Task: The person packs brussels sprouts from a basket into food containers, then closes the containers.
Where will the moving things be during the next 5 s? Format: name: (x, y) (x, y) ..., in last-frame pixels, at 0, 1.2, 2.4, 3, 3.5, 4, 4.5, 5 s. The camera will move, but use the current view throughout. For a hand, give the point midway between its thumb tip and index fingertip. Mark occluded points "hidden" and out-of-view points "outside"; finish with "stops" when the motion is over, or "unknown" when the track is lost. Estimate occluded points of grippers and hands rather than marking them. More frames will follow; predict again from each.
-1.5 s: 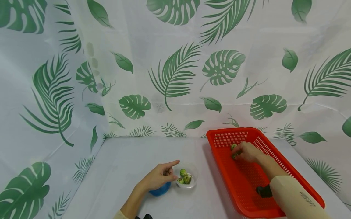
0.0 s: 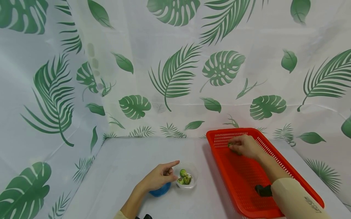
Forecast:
green brussels sprout: (230, 145) (221, 138) (210, 137) (202, 139) (198, 144) (194, 148) (190, 153) (187, 158)
right hand: (234, 144) (225, 138) (214, 137) (207, 141) (202, 145) (199, 150) (194, 155) (191, 159)

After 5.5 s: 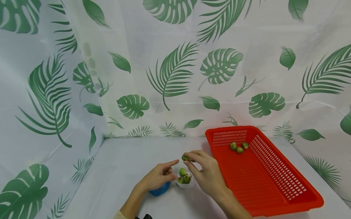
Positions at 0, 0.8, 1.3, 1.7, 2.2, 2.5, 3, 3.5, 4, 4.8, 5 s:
green brussels sprout: (184, 158) (184, 159) (185, 160) (186, 160) (186, 161) (186, 163) (185, 165) (183, 169) (181, 171) (178, 173) (178, 173)
right hand: (190, 159) (190, 160) (190, 161) (191, 161) (191, 162) (191, 163) (191, 165) (189, 170) (187, 173) stops

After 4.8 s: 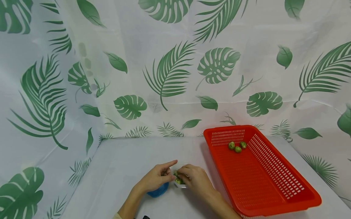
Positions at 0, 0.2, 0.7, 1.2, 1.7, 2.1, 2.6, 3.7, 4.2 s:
right hand: (184, 174) (185, 173) (185, 171) (186, 166) (183, 167) (184, 166) (196, 159) (218, 144) (220, 140)

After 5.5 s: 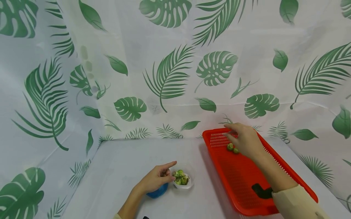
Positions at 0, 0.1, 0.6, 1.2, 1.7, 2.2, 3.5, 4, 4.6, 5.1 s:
right hand: (229, 130) (230, 130) (233, 134) (234, 136) (236, 138) (237, 141) (239, 148) (239, 150) stops

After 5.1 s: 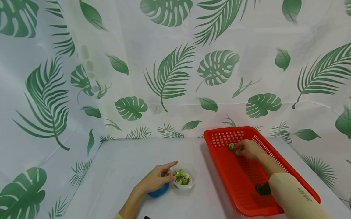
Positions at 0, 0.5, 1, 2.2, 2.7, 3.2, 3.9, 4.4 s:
green brussels sprout: (238, 152) (238, 151) (239, 149) (236, 140) (233, 136) (228, 133) (218, 132) (213, 133)
right hand: (241, 152) (240, 152) (240, 150) (239, 139) (235, 134) (231, 131) (221, 130) (216, 133)

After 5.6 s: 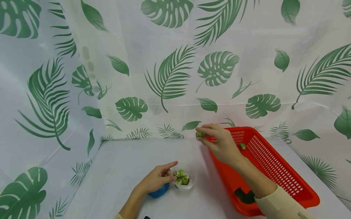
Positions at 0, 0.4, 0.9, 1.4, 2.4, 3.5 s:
green brussels sprout: (199, 135) (194, 141) (192, 144) (189, 148) (186, 157) (183, 165)
right hand: (202, 135) (198, 140) (195, 144) (193, 147) (190, 155) (186, 164)

